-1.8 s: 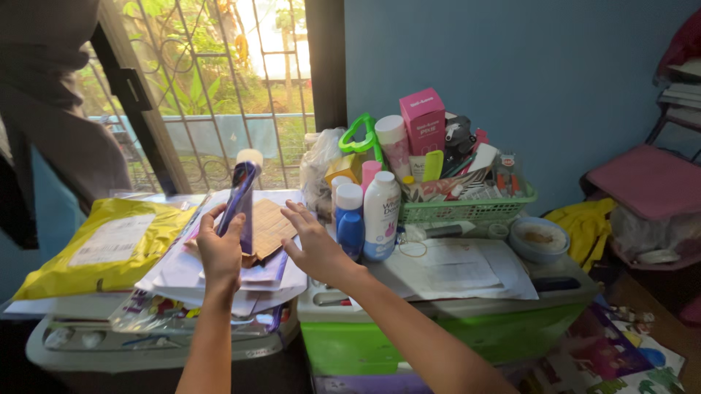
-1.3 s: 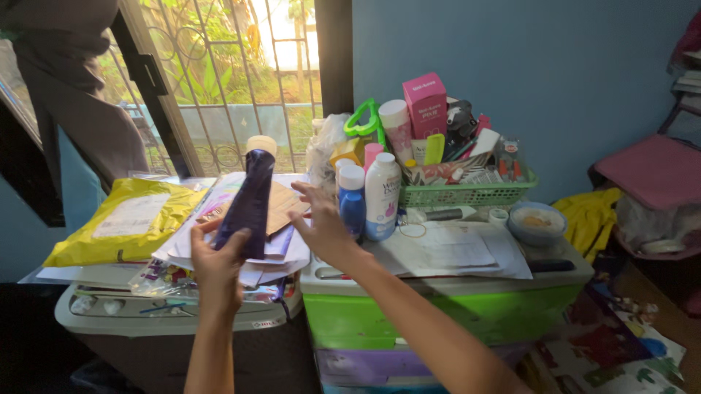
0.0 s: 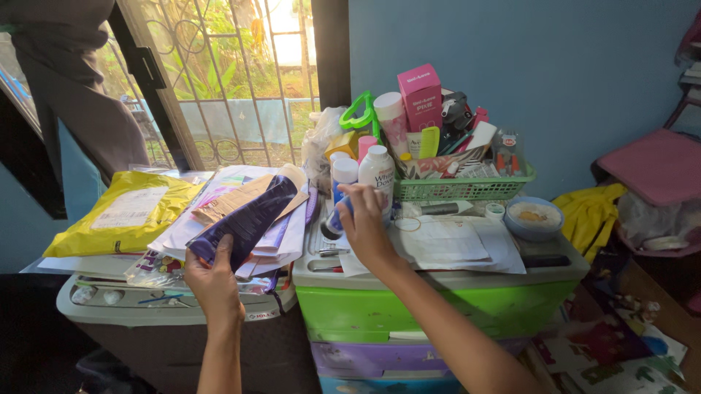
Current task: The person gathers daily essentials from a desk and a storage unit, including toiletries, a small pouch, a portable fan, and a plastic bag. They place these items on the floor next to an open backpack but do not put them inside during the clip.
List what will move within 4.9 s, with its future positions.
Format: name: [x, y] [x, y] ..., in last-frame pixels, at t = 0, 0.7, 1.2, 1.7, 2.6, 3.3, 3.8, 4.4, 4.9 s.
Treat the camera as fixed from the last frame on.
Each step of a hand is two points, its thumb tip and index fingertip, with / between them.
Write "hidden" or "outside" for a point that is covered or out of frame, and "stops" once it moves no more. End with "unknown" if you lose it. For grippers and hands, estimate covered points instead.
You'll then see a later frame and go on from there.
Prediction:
purple squeeze tube with white cap: [249, 217] [245, 218] [237, 224] [154, 302] outside outside outside outside outside
blue roll-on bottle with dark base: [340, 216] [391, 216] [398, 222] [410, 252] outside outside outside outside outside
white powder bottle: [377, 180] [369, 192] [372, 195] [376, 205] outside outside outside outside outside
left hand: [226, 235]/[217, 229] [223, 238]/[215, 233] [213, 246]/[203, 242] [142, 318]/[130, 309] outside outside outside outside outside
right hand: [341, 206]/[341, 189] [362, 169]/[384, 133] [363, 179]/[387, 141] [369, 199]/[388, 161] outside outside outside outside outside

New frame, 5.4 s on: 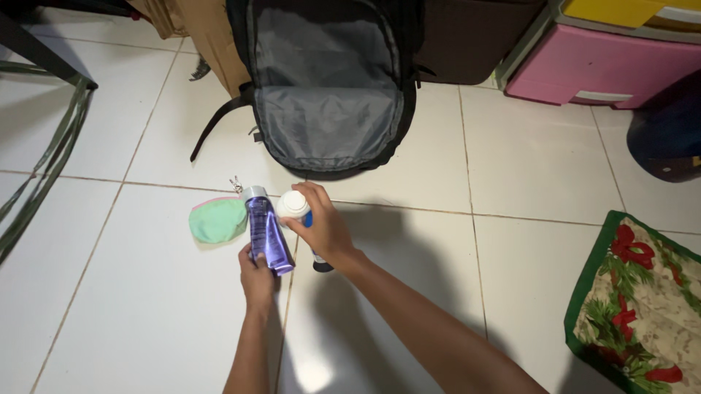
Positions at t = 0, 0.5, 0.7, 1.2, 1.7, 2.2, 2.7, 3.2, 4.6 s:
purple squeeze tube with white cap: [266, 231] [216, 233] [223, 232] [220, 225] [201, 265] [201, 265] [201, 265] [201, 265] hidden
blue roll-on bottle with dark base: [315, 243] [297, 235] [277, 232] [270, 233] [285, 224] [259, 219] [245, 224] [234, 228] hidden
white powder bottle: [291, 208] [273, 204] [251, 204] [243, 204] [239, 202] [221, 196] [221, 201] [185, 198] hidden
left hand: [260, 254]/[253, 245] [217, 260]/[206, 254] [224, 258]/[210, 250] [251, 248]/[210, 229] [257, 215]/[223, 208] [240, 204]/[208, 195] [234, 224]/[205, 201] [98, 237]/[45, 212] unknown
right hand: [283, 222]/[295, 189] [261, 216]/[271, 182] [242, 216]/[248, 182] [232, 218]/[236, 178] [262, 203]/[278, 180] [259, 227]/[248, 199] [240, 239]/[239, 204] [243, 189]/[251, 135] unknown

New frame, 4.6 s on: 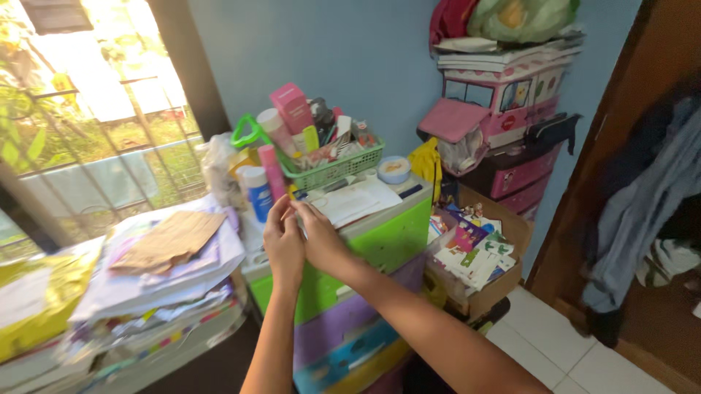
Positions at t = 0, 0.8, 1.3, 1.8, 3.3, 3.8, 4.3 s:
yellow-green comb: [310, 138] [310, 138] [315, 154] [308, 138] [294, 243] [296, 241] [301, 235]
small silver tube: [335, 185] [335, 185] [335, 185] [335, 185] [331, 207] [334, 195] [337, 200]
left hand: [289, 215]/[286, 197] [316, 174]/[315, 169] [302, 159]/[295, 155] [285, 135]/[285, 134] [320, 219]/[313, 213] [321, 220]/[307, 201] [332, 215]/[323, 204]
right hand: [295, 226]/[292, 202] [343, 151]/[339, 147] [342, 158]/[338, 153] [351, 150]/[345, 146] [339, 212]/[332, 207] [340, 205]/[335, 199] [344, 167]/[341, 158]

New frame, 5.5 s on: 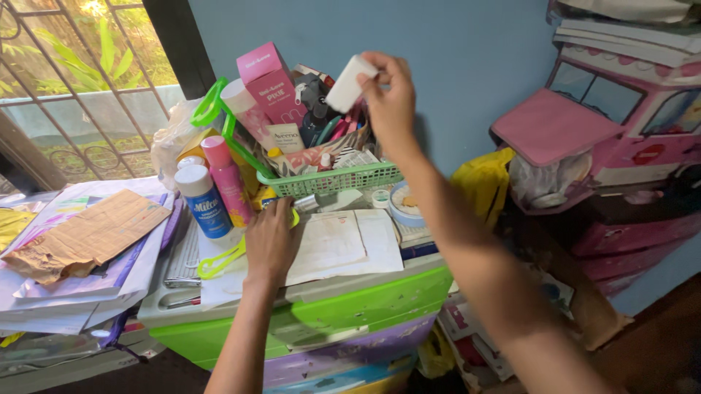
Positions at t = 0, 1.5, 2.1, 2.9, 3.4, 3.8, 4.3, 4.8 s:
yellow-green comb: [234, 252] [137, 284] [142, 289] [137, 229] [48, 279] outside outside outside
small silver tube: [305, 204] [141, 193] [140, 198] [140, 201] [42, 248] outside outside outside
small white rectangular case: [350, 84] [132, 175] [128, 189] [121, 199] [14, 247] outside hidden outside
pink spray can: [227, 182] [218, 168] [235, 189] [269, 207] [202, 237] outside outside outside
blue Milcu bottle with white cap: [204, 201] [204, 201] [204, 201] [204, 182] [64, 211] outside hidden outside
left hand: [299, 220]/[290, 200] [173, 212]/[173, 208] [172, 211]/[170, 207] [170, 213]/[156, 216] [89, 251]/[72, 252] outside outside outside
right hand: [360, 78]/[363, 60] [207, 150]/[196, 117] [207, 126]/[209, 115] [198, 156]/[229, 149] [93, 174]/[128, 136] outside outside outside

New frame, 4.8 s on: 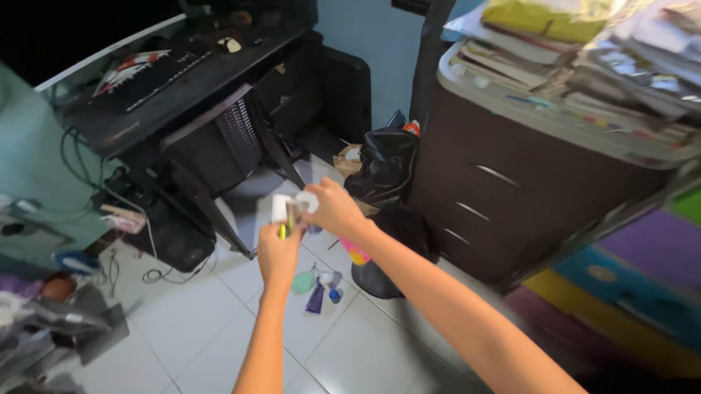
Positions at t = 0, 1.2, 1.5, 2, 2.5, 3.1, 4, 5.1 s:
yellow-green comb: [283, 232] [322, 345] [329, 339] [331, 323] [315, 340] [317, 339] [310, 335] [323, 338]
small silver tube: [292, 213] [336, 316] [341, 313] [337, 318] [344, 321] [346, 320] [342, 321] [342, 324]
small white rectangular case: [279, 208] [330, 319] [336, 313] [329, 314] [337, 314] stops
pink spray can: [355, 250] [376, 338] [377, 340] [374, 336] [373, 329] [371, 325] [373, 326] [356, 314]
blue Milcu bottle with white cap: [309, 211] [365, 307] [366, 310] [363, 307] [362, 300] [362, 296] stops
left hand: [306, 224]/[290, 227] [339, 330]/[335, 337] [343, 323]/[340, 327] [336, 326]/[328, 322] [344, 332]/[339, 322] [347, 332]/[344, 319] [337, 330]/[327, 321] [329, 326]/[328, 319]
right hand: [304, 214]/[305, 190] [363, 313]/[370, 301] [363, 314]/[369, 303] [359, 308]/[368, 297] [358, 301]/[368, 289] [358, 297]/[368, 285] [359, 298]/[371, 283] [357, 310]/[359, 295]

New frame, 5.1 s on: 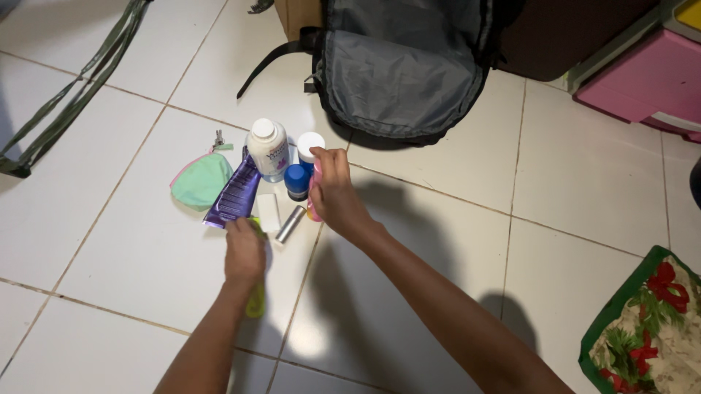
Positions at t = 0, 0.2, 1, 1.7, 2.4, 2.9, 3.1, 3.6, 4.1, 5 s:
yellow-green comb: [257, 274] [271, 262] [277, 275] [277, 275] [277, 275] hidden hidden hidden hidden hidden
small white rectangular case: [267, 212] [267, 212] [272, 199] [263, 199] [293, 218] hidden hidden hidden hidden hidden
pink spray can: [315, 194] [313, 190] [311, 184] [307, 184] [333, 182] hidden hidden hidden hidden hidden
left hand: [257, 234]/[249, 222] [259, 240]/[258, 221] [309, 236]/[302, 208] [292, 229]/[278, 204] [254, 145]/[245, 113] unknown
right hand: [314, 185]/[311, 150] [310, 183]/[311, 151] [305, 191]/[304, 154] [298, 203]/[306, 155] [309, 173]/[303, 106] unknown

